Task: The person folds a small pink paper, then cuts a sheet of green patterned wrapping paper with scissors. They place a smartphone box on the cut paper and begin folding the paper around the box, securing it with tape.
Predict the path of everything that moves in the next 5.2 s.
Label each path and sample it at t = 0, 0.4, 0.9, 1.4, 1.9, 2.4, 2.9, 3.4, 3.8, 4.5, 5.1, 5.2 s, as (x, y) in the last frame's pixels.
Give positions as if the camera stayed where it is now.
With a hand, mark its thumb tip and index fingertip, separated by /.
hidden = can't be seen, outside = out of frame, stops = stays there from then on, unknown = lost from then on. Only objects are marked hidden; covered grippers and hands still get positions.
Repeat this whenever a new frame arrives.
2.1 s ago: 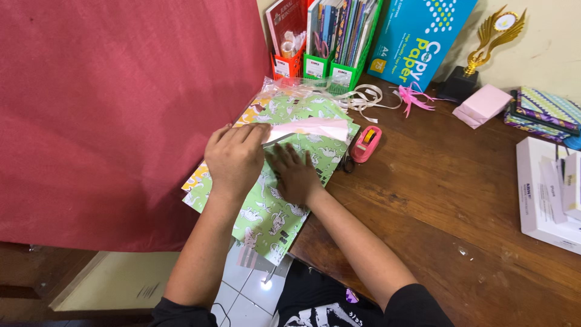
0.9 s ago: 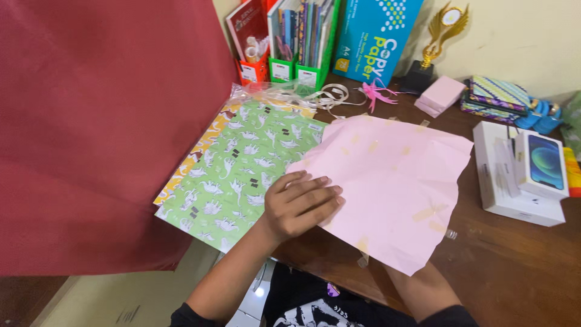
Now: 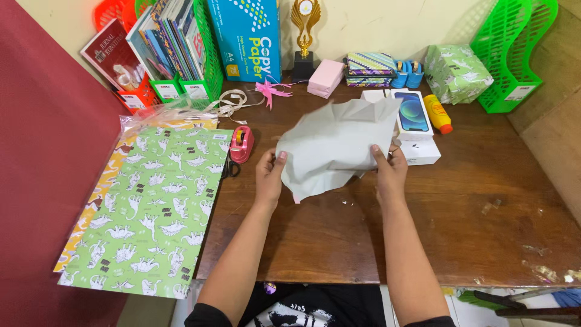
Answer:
small pink paper: (336, 148) (334, 155) (331, 161) (363, 179) (362, 180) (357, 181) (357, 179) (351, 173) (349, 178) (335, 192) stops
left hand: (284, 151)/(288, 149) (278, 152)/(278, 144) (282, 155)/(285, 153) (328, 191)/(331, 185) (327, 184)/(325, 181) (309, 171)/(306, 163) (319, 174)/(318, 173) (316, 172)/(316, 171) (317, 172)/(314, 172) (319, 176)/(317, 172) (329, 186)/(329, 180) (329, 186)/(327, 179)
right hand: (376, 149)/(377, 147) (368, 152)/(377, 150) (363, 154)/(379, 146) (322, 186)/(331, 181) (336, 167)/(336, 177) (330, 186)/(329, 179) (313, 195)/(324, 187) (321, 179)/(324, 174) (342, 164)/(343, 166) (334, 180)/(336, 171) (334, 181)/(332, 172) (334, 180)/(331, 169)

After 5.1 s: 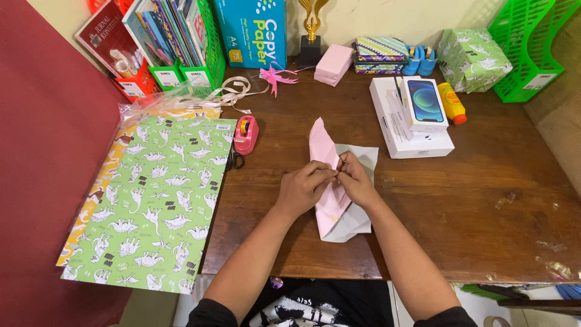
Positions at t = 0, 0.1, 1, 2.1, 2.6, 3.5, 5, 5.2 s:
small pink paper: (338, 186) (338, 187) (342, 163) (340, 184) (327, 219) (334, 226) (331, 230) (329, 230)
left hand: (334, 180)/(334, 173) (334, 180)/(332, 173) (309, 160)/(304, 147) (341, 189)/(331, 193) (309, 161)/(320, 150) (329, 174)/(327, 169) (320, 168)/(318, 162) (324, 174)/(321, 169)
right hand: (338, 173)/(336, 165) (338, 173)/(336, 161) (341, 172)/(340, 163) (354, 158)/(357, 153) (332, 184)/(331, 171) (336, 170)/(335, 169) (332, 174)/(332, 170) (329, 176)/(328, 172)

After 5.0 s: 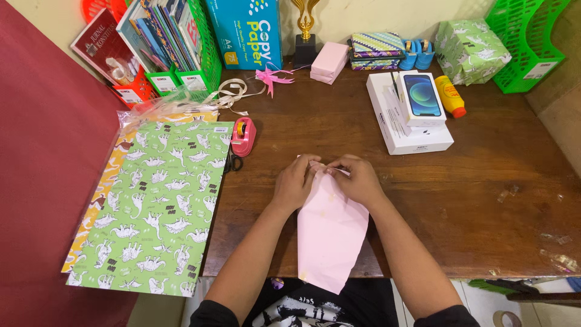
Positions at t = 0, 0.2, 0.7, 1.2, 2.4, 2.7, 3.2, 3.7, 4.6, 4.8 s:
small pink paper: (330, 227) (328, 227) (329, 225) (343, 204) (339, 219) (346, 200) (338, 209) (343, 217) (343, 215) (358, 183)
left hand: (317, 166)/(315, 160) (321, 172)/(318, 167) (318, 173)/(323, 170) (305, 159)/(305, 158) (333, 193)/(348, 177) (334, 188)/(341, 178) (339, 186)/(336, 181) (324, 173)/(317, 179) (332, 180)/(315, 170) (335, 205)/(332, 160)
right hand: (330, 171)/(329, 167) (326, 173)/(325, 169) (332, 170)/(328, 170) (359, 151)/(356, 152) (345, 166)/(344, 174) (358, 151)/(352, 157) (335, 162)/(331, 172) (329, 167)/(331, 172) (328, 162)/(325, 169) (376, 139)/(365, 159)

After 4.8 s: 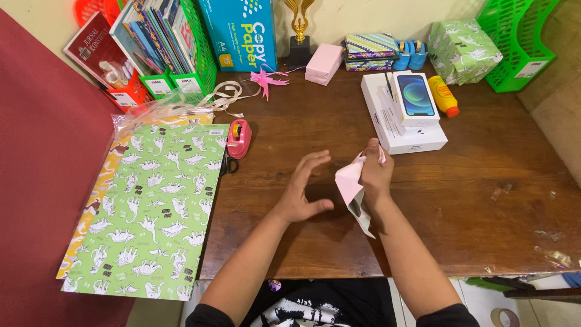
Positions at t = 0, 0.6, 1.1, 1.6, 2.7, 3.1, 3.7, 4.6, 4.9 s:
small pink paper: (354, 184) (307, 165) (322, 175) (322, 179) (318, 184) (316, 181) (299, 180) (167, 233) (91, 280)
left hand: (332, 207)/(327, 162) (296, 167)/(298, 150) (304, 174)/(326, 166) (322, 172)/(327, 159) (328, 185)/(323, 156) (333, 173)/(319, 182) (315, 170)/(315, 180) (143, 228)/(175, 234) (66, 279)/(88, 271)
right hand: (371, 140)/(360, 160) (315, 190)/(332, 139) (313, 188)/(320, 166) (319, 184)/(319, 157) (319, 187)/(309, 156) (316, 186)/(314, 154) (309, 198)/(304, 162) (191, 246)/(163, 204) (168, 275)/(147, 256)

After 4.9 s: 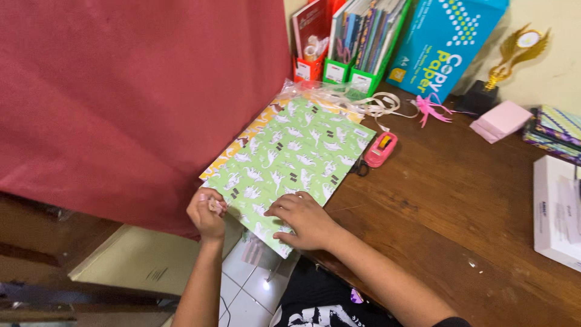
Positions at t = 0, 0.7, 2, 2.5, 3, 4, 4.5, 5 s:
green dinosaur wrapping paper sheet: (289, 168) (269, 170) (276, 121) (292, 109) (265, 79) (513, 176) (517, 179) (451, 233)
green dinosaur wrapping paper sheet: hidden hidden (282, 186) (282, 186) (307, 186) (279, 159) stops
left hand: (203, 196)/(216, 198) (264, 195)/(266, 190) (228, 234)/(219, 229) (257, 121)/(251, 119) (177, 30)/(177, 35) (475, 52)/(459, 48) (393, 86)/(388, 95) (367, 162)/(358, 161)
right hand: (277, 239)/(268, 214) (266, 239)/(260, 229) (318, 89)/(313, 83) (326, 63)/(378, 29) (265, 213)/(282, 175) (516, 194)/(517, 181) outside (543, 238)/(546, 227)

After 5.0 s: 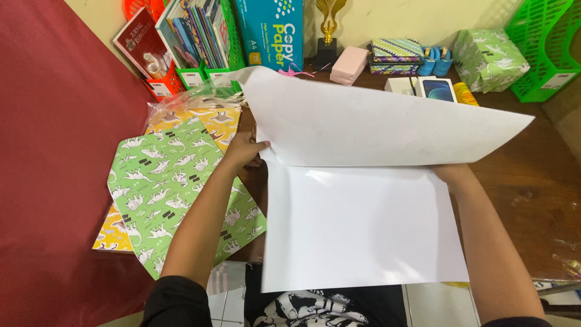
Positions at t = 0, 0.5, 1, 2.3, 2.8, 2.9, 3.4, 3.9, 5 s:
green dinosaur wrapping paper sheet: (363, 173) (338, 182) (349, 178) (342, 193) (338, 171) (345, 168) (340, 175) (325, 165) (336, 163)
stack of white boxes with smartphone box: (422, 92) (422, 92) (422, 92) (422, 92) (422, 92) (422, 92) (422, 92) (423, 115) (524, 153)
left hand: (268, 143)/(261, 146) (270, 141)/(265, 147) (266, 144)/(266, 141) (283, 205)/(285, 180) (311, 146)/(305, 106) (307, 142)/(295, 102) (326, 163)/(329, 132) (324, 166)/(317, 136) (328, 156)/(337, 129)
right hand: (424, 144)/(424, 134) (420, 174)/(414, 186) (338, 195)/(350, 203) (281, 216)/(281, 195) (299, 227)/(291, 201) (311, 225)/(305, 201) (369, 221)/(369, 197) (420, 160)/(454, 133) (461, 201)/(496, 180)

